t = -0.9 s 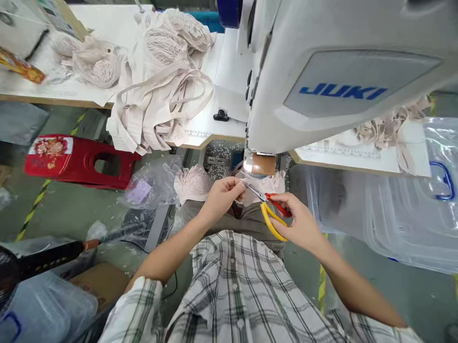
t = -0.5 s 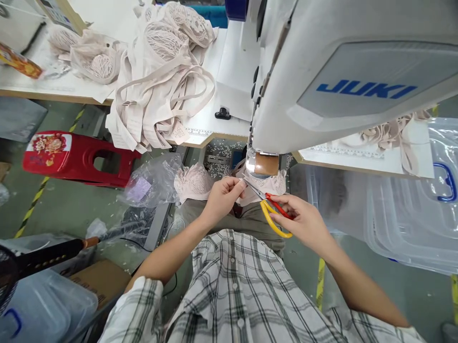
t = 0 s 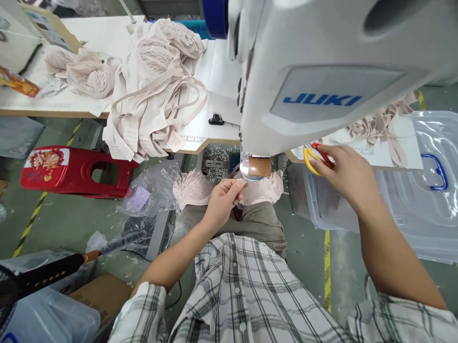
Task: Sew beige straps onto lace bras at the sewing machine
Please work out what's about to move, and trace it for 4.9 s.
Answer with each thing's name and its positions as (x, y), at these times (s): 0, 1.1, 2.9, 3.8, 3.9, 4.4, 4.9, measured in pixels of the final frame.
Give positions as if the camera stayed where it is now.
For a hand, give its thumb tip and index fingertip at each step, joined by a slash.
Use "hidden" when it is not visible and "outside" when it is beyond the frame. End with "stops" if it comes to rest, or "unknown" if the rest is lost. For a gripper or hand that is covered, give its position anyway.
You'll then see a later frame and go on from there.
red and yellow scissors: (316, 157) (333, 143) stops
beige lace bra piece: (256, 190) (253, 185) (249, 171) (249, 171) (249, 170) (257, 169) (268, 187)
left hand: (245, 181)/(241, 195) (272, 229)/(256, 187) (254, 186)/(261, 162) (254, 187)/(259, 166) (255, 187)/(260, 166) (260, 190)/(268, 163) (279, 223)/(273, 191)
right hand: (314, 163)/(315, 155) (273, 174)/(272, 178) (265, 140)/(261, 142) (278, 141)/(272, 143) (279, 143)/(273, 145) (283, 151)/(277, 154) (274, 188)/(271, 186)

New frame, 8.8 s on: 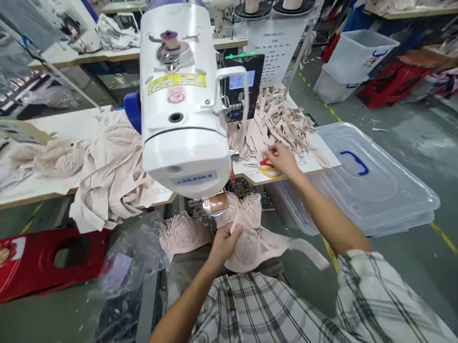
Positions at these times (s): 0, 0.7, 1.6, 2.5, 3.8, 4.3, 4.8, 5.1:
beige lace bra piece: (249, 246) (254, 248) (252, 248) (237, 228) (220, 236) (220, 234) stops
beige strap: hidden hidden (254, 132) (240, 194) hidden hidden hidden hidden
left hand: (242, 222)/(238, 234) (255, 231)/(241, 245) (248, 234)/(235, 247) (219, 214)/(220, 203) (214, 206)/(221, 201) stops
right hand: (261, 157)/(265, 160) (250, 138)/(252, 139) (247, 131)/(254, 132) (237, 193)/(238, 192) (214, 182)/(215, 179) (215, 182)/(220, 182) stops

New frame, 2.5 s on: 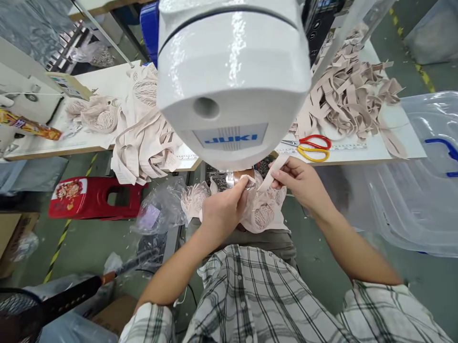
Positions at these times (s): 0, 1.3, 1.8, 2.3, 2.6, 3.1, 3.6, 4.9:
beige lace bra piece: (260, 210) (241, 214) (240, 211) (241, 211) (244, 210) (242, 199) (242, 198) (247, 190)
left hand: (243, 191)/(245, 179) (239, 181)/(246, 178) (238, 180)/(248, 180) (239, 180)/(247, 178) (239, 181)/(245, 178) (229, 186)/(236, 184) (230, 187)/(231, 181) (252, 195)/(251, 178)
right hand: (269, 171)/(270, 170) (241, 154)/(243, 151) (242, 154)/(248, 155) (242, 153)/(245, 154) (245, 153)/(246, 155) (243, 154)/(242, 152) (246, 153)/(243, 151) unknown

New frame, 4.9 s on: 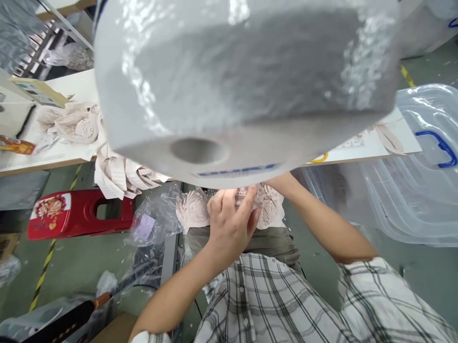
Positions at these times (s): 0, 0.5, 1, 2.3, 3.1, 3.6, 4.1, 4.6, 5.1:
beige lace bra piece: (249, 202) (252, 202) (252, 202) (247, 211) (321, 276) (262, 222) (255, 225) (255, 231) (247, 252)
beige strap: hidden hidden hidden hidden (288, 197) (328, 197) (256, 213) (249, 226) (248, 226)
left hand: (255, 207)/(253, 189) (256, 207)/(254, 188) (253, 207)/(255, 190) (240, 185)/(223, 184) (315, 263)/(315, 252) (213, 216)/(210, 218) (239, 213)/(247, 211) (247, 226)/(244, 230) (240, 234)/(244, 231)

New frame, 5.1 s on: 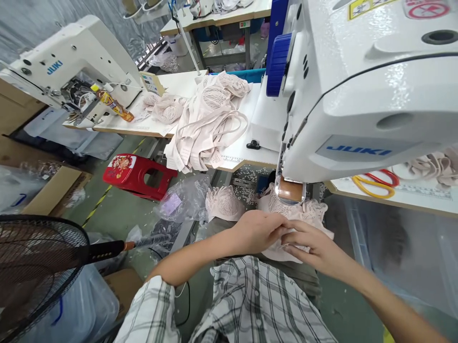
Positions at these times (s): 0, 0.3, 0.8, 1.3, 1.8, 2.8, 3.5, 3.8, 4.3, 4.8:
beige lace bra piece: (285, 246) (287, 250) (292, 243) (294, 239) (303, 232) (304, 233) (301, 218) (292, 217) (296, 215) (308, 210)
beige strap: (290, 225) (290, 225) (290, 223) (293, 224) (304, 214) hidden (304, 193) (302, 189) (298, 190) hidden
left hand: (282, 228)/(284, 229) (283, 231)/(287, 233) (288, 219)/(288, 221) (293, 218)/(284, 225) (299, 220)/(301, 221) (304, 216)/(288, 221) (271, 194)/(288, 192) (271, 196)/(286, 191) (277, 198)/(289, 193) (283, 197)/(293, 188)
right hand: (285, 245)/(282, 250) (289, 242)/(284, 248) (290, 229)/(284, 230) (294, 231)/(287, 232) (309, 213)/(305, 218) (304, 221)/(299, 224) (299, 191)/(299, 201) (299, 197)/(292, 191) (302, 202)/(306, 182) (309, 185)/(297, 184)

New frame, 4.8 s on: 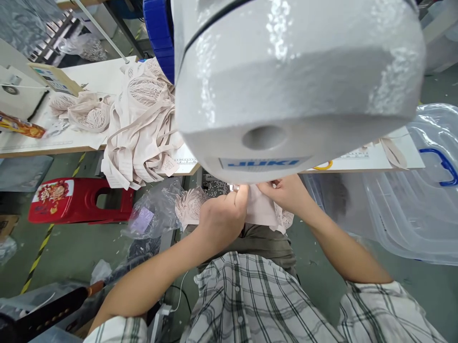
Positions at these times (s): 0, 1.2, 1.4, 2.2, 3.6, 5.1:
red and yellow scissors: (323, 166) (323, 166) (323, 166) (323, 166) (323, 166) (240, 240)
beige lace bra piece: (262, 207) (265, 205) (263, 205) (220, 245) (247, 227) (239, 229)
left hand: (237, 200)/(244, 187) (235, 197)/(242, 191) (231, 196)/(239, 190) (212, 217)/(215, 225) (229, 208)/(224, 219) (229, 207)/(229, 218)
right hand: (259, 180)/(249, 182) (258, 180)/(250, 175) (256, 181)/(247, 176) (219, 235)/(217, 220) (290, 177)/(279, 168) (255, 235)/(253, 221)

